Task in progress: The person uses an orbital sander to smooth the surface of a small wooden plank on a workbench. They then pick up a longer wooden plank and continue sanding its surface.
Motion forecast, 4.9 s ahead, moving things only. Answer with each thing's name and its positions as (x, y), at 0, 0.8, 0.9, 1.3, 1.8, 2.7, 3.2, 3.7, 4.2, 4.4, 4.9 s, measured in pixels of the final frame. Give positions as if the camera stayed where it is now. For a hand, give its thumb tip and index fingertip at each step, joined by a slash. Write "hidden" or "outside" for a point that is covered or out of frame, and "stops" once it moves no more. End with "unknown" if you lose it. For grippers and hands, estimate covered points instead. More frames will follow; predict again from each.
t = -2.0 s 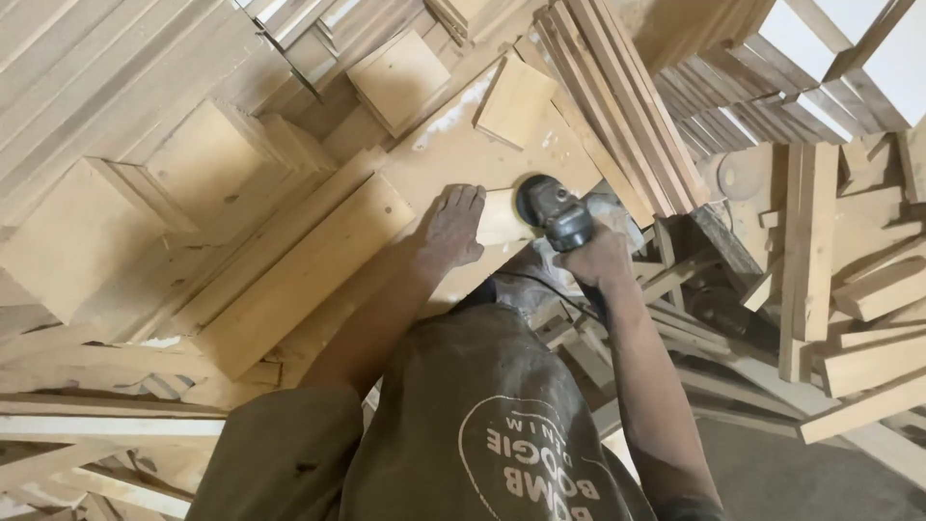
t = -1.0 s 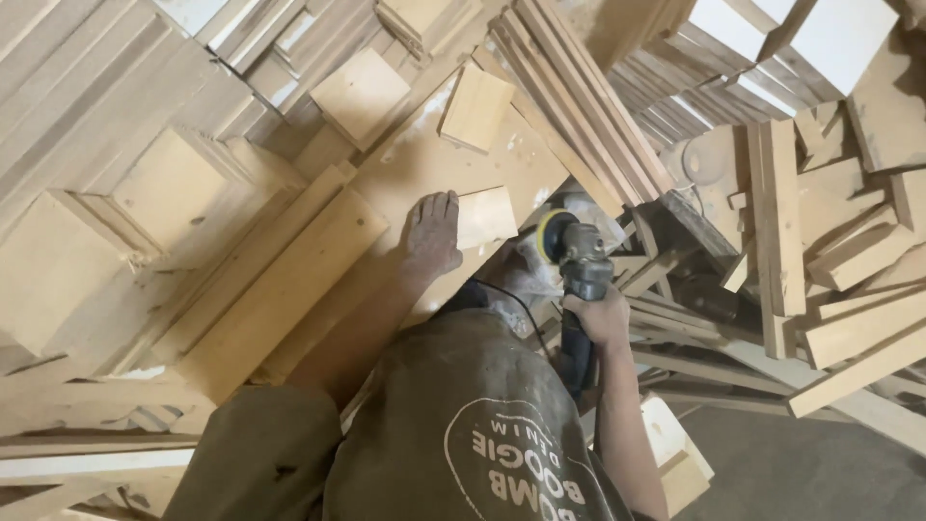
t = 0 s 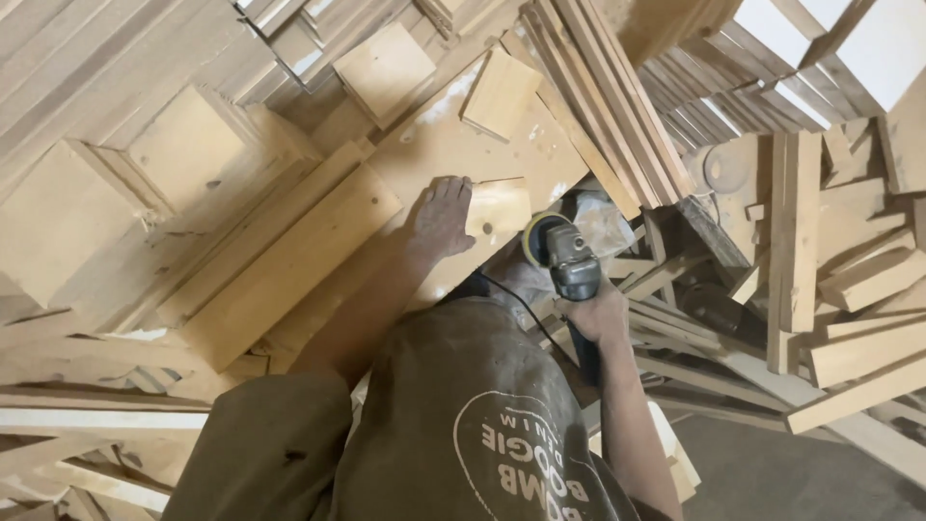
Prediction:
orbital sander with yellow pad: (573, 272) (567, 232) (555, 246) (560, 234) (602, 274) (571, 281) (540, 222) (551, 240) (598, 271) (614, 277) (622, 286)
small wooden plank with knots: (492, 208) (491, 208) (490, 208) (487, 207) (478, 191) (490, 209) (480, 214) (485, 211) (489, 210) (491, 208) (386, 53)
left hand: (470, 241)/(467, 181) (471, 238)/(470, 185) (470, 239)/(469, 185) (468, 238)/(468, 183) (473, 233)/(447, 176) (482, 243)/(465, 184) (470, 244)/(459, 189) (470, 242)/(460, 189) (474, 245)/(460, 185) (492, 239)/(485, 181) (451, 98)/(429, 50)
right hand: (563, 303)/(579, 288) (558, 267)/(570, 242) (549, 281)/(564, 256) (554, 270)/(568, 252) (577, 300)/(596, 292) (554, 311)/(576, 298) (533, 255)/(549, 231) (549, 271)/(560, 248) (575, 299)/(593, 290) (589, 294)/(601, 290) (596, 301)/(606, 300)

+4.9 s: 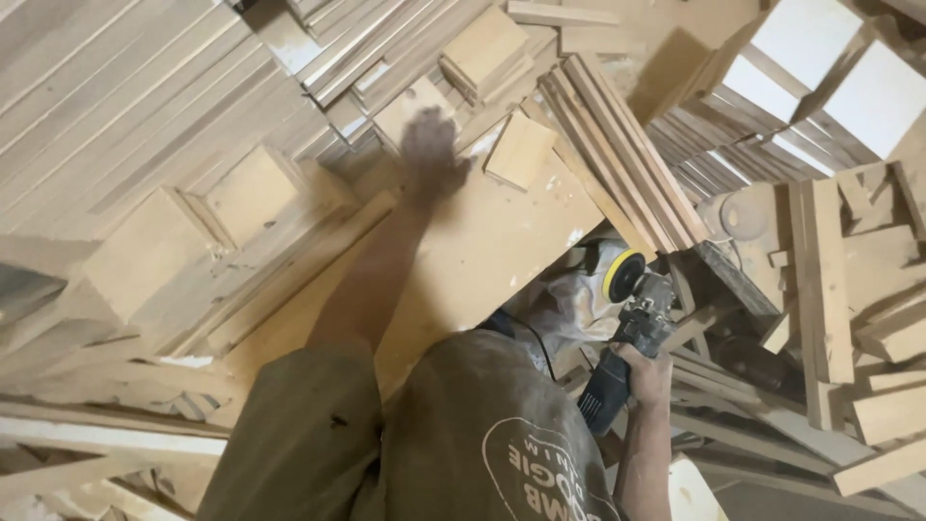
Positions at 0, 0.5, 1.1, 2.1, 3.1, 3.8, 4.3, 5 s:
orbital sander with yellow pad: (639, 324) (627, 328) (572, 305) (571, 254) (620, 328) (571, 282) (582, 275) (612, 300)
small wooden plank: (521, 149) (514, 161) (511, 244) (507, 244) (522, 243) stops
left hand: (473, 153)/(454, 114) (510, 233)/(514, 186) (486, 268)/(494, 222) (485, 266)/(494, 222) (519, 280)/(540, 245) (498, 276)/(492, 226) (494, 274)/(492, 224) (504, 277)/(498, 222)
right hand: (613, 339)/(624, 339) (599, 344)/(614, 344) (567, 338)/(584, 319) (563, 285)/(579, 269) (596, 351)/(618, 344) (564, 314)/(580, 295) (578, 310)/(597, 291) (592, 330)/(610, 321)

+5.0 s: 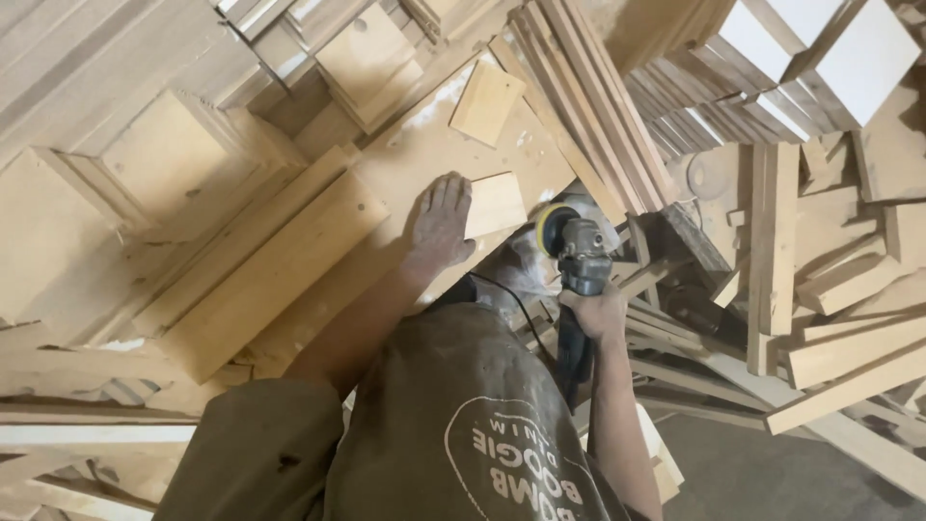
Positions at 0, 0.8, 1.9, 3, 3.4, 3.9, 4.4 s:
orbital sander with yellow pad: (583, 268) (576, 294) (551, 258) (592, 295) (574, 298) (576, 289) (541, 256)
small wooden plank: (488, 205) (479, 186) (489, 208) (482, 210) (509, 210) (506, 212) (482, 206)
left hand: (473, 244)/(467, 184) (474, 237)/(450, 175) (457, 230)/(469, 183) (486, 273)/(459, 210) (476, 216)/(518, 184) (480, 217)/(523, 183) (464, 236)/(461, 180)
right hand: (563, 299)/(580, 288) (557, 318)/(571, 312) (550, 294)/(561, 266) (572, 318)/(588, 310) (555, 326)/(574, 317) (555, 318)/(575, 310) (529, 287)/(548, 268)

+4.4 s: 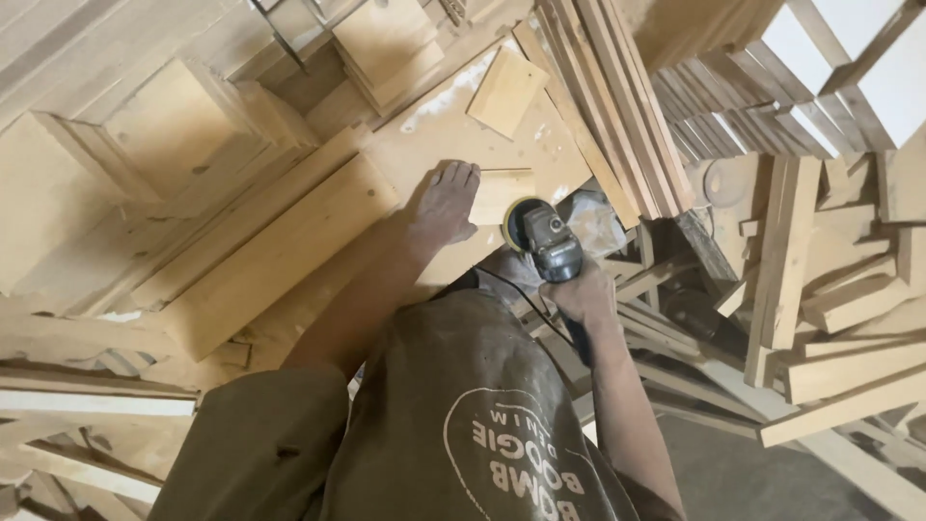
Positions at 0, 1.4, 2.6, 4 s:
orbital sander with yellow pad: (554, 253) (620, 286) (563, 281) (557, 269)
small wooden plank: (496, 197) (461, 119) (398, 23) (398, 23)
small wooden plank: (506, 91) (506, 91) (492, 208) (492, 205)
left hand: (475, 227)/(477, 168) (461, 177)/(414, 118) (467, 235)/(476, 174) (465, 230)/(476, 175)
right hand: (540, 284)/(560, 265) (596, 298)/(603, 293) (548, 312)/(570, 293) (550, 305)/(565, 286)

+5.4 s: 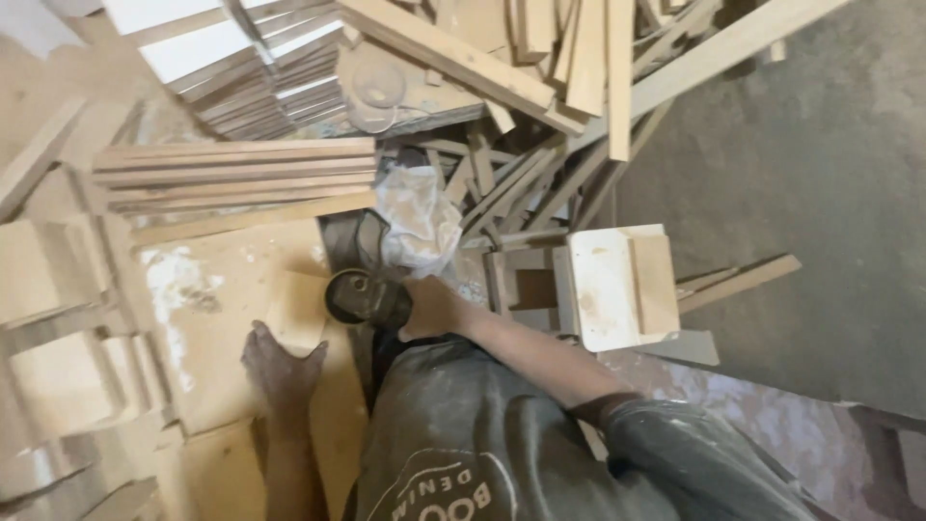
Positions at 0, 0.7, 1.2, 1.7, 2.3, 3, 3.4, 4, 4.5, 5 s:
orbital sander with yellow pad: (382, 302) (344, 286) (366, 283) (397, 267) (426, 265) (381, 299) (328, 289) (330, 292) (402, 270) (431, 273)
small wooden plank: (297, 314) (295, 319) (297, 314) (302, 310) (273, 319) (293, 326) (283, 339) (284, 337) (275, 335) (294, 332)
left hand: (333, 342)/(254, 318) (331, 343)/(270, 315) (329, 343)/(274, 317) (330, 346)/(273, 320) (290, 343)/(253, 345) (320, 353)/(264, 326) (318, 356)/(263, 326) (315, 357)/(263, 327) (319, 353)/(253, 348) (292, 313)/(278, 289)
right hand: (392, 335)/(397, 294) (368, 313)/(366, 279) (378, 319)/(386, 280) (409, 299)/(417, 268) (435, 298)/(443, 280) (404, 324)/(400, 289) (355, 313)/(349, 282) (352, 320)/(346, 285) (414, 302)/(420, 271) (441, 306)/(449, 280)

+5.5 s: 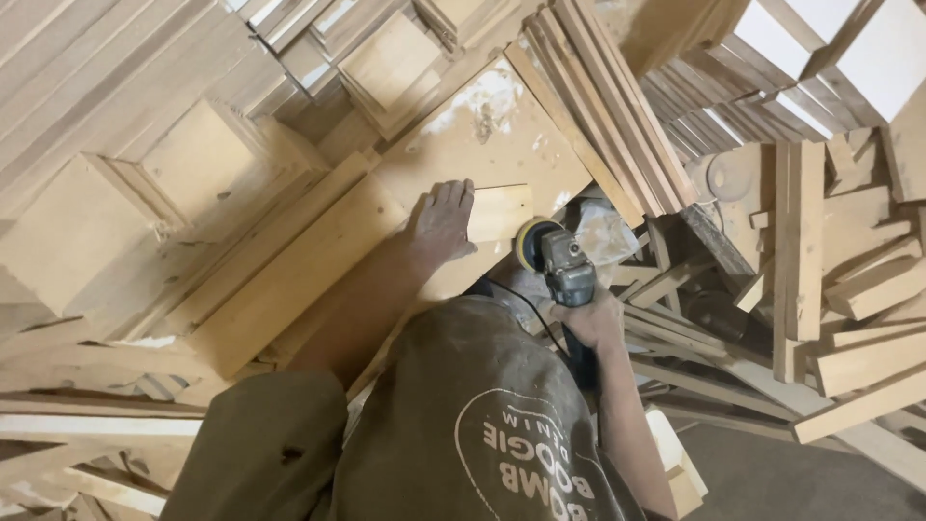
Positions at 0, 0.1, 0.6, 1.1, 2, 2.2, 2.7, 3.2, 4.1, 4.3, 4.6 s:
orbital sander with yellow pad: (569, 276) (562, 268) (564, 239) (547, 267) (650, 296) (650, 293) (630, 289) (625, 296) (501, 335) (462, 324) (422, 330)
small wooden plank: (493, 213) (495, 213) (495, 211) (497, 210) (471, 139) (385, 50) (375, 69) stops
bunch of long wooden planks: (299, 275) (299, 275) (299, 275) (299, 275) (299, 275) (299, 275) (299, 275) (315, 280) (408, 258) (402, 264) (422, 251)
left hand: (475, 250)/(469, 186) (475, 248)/(470, 187) (473, 241)/(471, 189) (476, 241)/(471, 186) (481, 175)/(460, 110) (425, 93)/(383, 36) (297, 273)/(281, 285) (251, 353)/(228, 349) (350, 355)/(309, 318) (348, 364)/(310, 327) (374, 349)/(337, 315)
right hand: (557, 310)/(577, 295) (550, 299)/(571, 281) (558, 277)/(569, 255) (550, 303)/(561, 276) (627, 306)/(632, 299) (629, 304)/(630, 303) (617, 303)/(618, 286) (611, 314)/(609, 296) (477, 358)/(489, 339) (449, 364)/(467, 336) (427, 370)/(442, 329)

